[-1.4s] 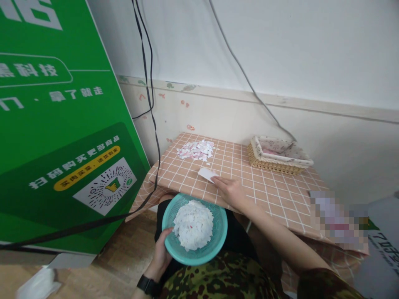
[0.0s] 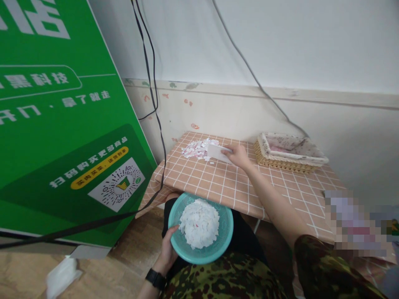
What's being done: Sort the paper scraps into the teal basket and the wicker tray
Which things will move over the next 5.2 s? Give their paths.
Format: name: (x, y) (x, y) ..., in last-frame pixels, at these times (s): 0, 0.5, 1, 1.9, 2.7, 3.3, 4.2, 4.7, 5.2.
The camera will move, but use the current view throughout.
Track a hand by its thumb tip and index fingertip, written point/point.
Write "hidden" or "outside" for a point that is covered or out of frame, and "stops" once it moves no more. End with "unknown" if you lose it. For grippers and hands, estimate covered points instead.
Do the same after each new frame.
white scraper card: (219, 154) (222, 157) (222, 158) (222, 157) (222, 157) (220, 157) (227, 158) (222, 155) (221, 163)
small white paper scrap: hidden hidden hidden hidden hidden (204, 163) (202, 175) stops
right hand: (224, 151)/(222, 148) (227, 153)/(225, 151) (225, 154)/(224, 152) (226, 153)/(224, 151) (226, 154)/(224, 153) (225, 154)/(223, 152) (232, 156)/(234, 157) (228, 152)/(228, 152) (227, 162)/(226, 163)

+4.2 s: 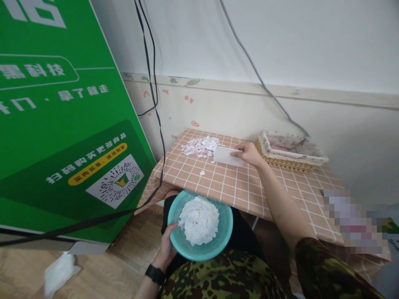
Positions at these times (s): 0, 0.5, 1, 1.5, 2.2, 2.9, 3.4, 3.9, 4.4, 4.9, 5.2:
white scraper card: (228, 156) (223, 153) (222, 161) (210, 167) (218, 154) (221, 152) (213, 153) (207, 150) (206, 153) (219, 155) (218, 154)
left hand: (180, 223)/(184, 220) (179, 224)/(183, 221) (180, 224)/(184, 220) (177, 223)/(179, 220) (175, 219)/(178, 214) (181, 222)/(184, 219) stops
right hand: (233, 154)/(235, 155) (229, 150)/(229, 150) (228, 160)/(227, 161) (219, 168)/(215, 168) (225, 155)/(223, 153) (226, 149)/(225, 148) (219, 151)/(216, 150) (213, 148)/(210, 147) (213, 150)/(211, 151) (223, 151)/(221, 150) (221, 151)/(220, 150)

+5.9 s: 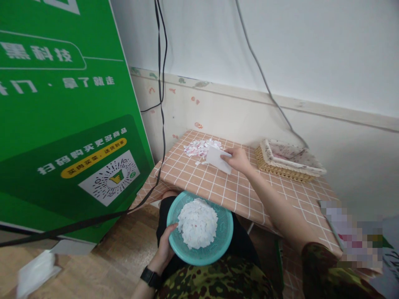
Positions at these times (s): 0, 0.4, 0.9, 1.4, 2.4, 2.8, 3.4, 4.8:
white scraper card: (219, 159) (221, 161) (214, 162) (215, 164) (209, 160) (210, 161) (206, 162) (209, 163)
small bunch of white paper scraps: (198, 163) (198, 163) (198, 163) (198, 166) (196, 171) stops
right hand: (223, 156)/(222, 156) (226, 156)/(224, 157) (220, 158)/(218, 159) (220, 160)/(218, 160) (215, 156)/(213, 157) (215, 157)/(214, 159) stops

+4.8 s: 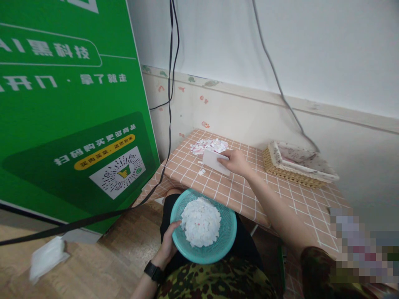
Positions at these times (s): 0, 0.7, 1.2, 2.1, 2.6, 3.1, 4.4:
white scraper card: (216, 163) (214, 159) (214, 157) (211, 159) (212, 159) (211, 159) (203, 162)
right hand: (220, 159)/(219, 161) (221, 157)/(219, 157) (221, 157)/(219, 158) (218, 160)/(218, 162) (221, 159)/(218, 159) (218, 157)/(216, 159) (213, 165)/(210, 165)

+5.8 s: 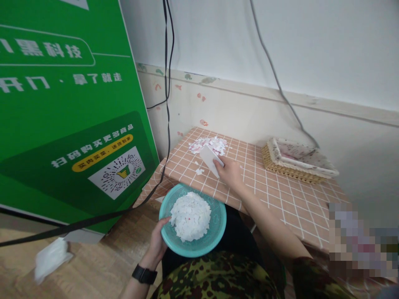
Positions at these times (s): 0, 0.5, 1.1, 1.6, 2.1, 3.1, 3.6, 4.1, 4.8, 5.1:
teal plastic basket: (193, 221) (190, 219) (191, 217) (200, 223) (215, 235) (215, 242) (222, 242) stops
white scraper card: (211, 160) (200, 159) (197, 186) (222, 170) (246, 161) (241, 154) (242, 154) (241, 155) (239, 156) (237, 158)
small bunch of white paper scraps: (199, 171) (199, 171) (197, 193) hidden hidden hidden hidden hidden hidden hidden
small white paper scrap: hidden hidden hidden hidden hidden (228, 159) (228, 159) (227, 162) (224, 162) (222, 165)
left hand: (171, 218)/(174, 214) (167, 214)/(171, 212) (169, 212)/(172, 209) (177, 218)/(180, 217) (191, 219)/(195, 219) (188, 229)/(191, 231) (196, 225)/(200, 228) (195, 224)/(199, 225) stops
right hand: (217, 161)/(214, 159) (208, 163)/(206, 165) (210, 192)/(203, 189) (231, 169)/(225, 167) (253, 159)/(249, 158) (244, 150)/(240, 151) (246, 150)/(241, 149) (245, 152)/(239, 151) (244, 153)/(238, 152) (241, 155)/(236, 155)

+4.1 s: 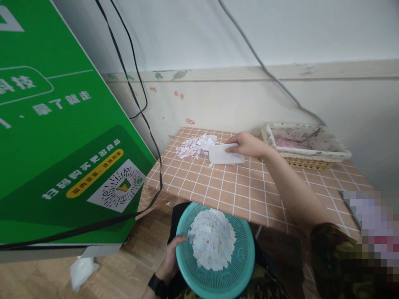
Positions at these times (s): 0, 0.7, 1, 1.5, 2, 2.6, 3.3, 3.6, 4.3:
white scraper card: (226, 154) (223, 156) (220, 159) (220, 163) (215, 162) (212, 168) (216, 164) (213, 169) (217, 166)
small white paper scrap: (211, 165) (208, 166) (205, 170) (206, 176) (202, 175) (202, 175) (202, 175) (201, 176) (208, 175)
right hand: (229, 151)/(224, 150) (228, 153)/(222, 152) (224, 156)/(221, 155) (225, 160)/(221, 159) (220, 159)/(216, 158) (218, 164)/(213, 165) (223, 162)/(221, 165) (220, 164)/(217, 167) (225, 162)/(224, 165)

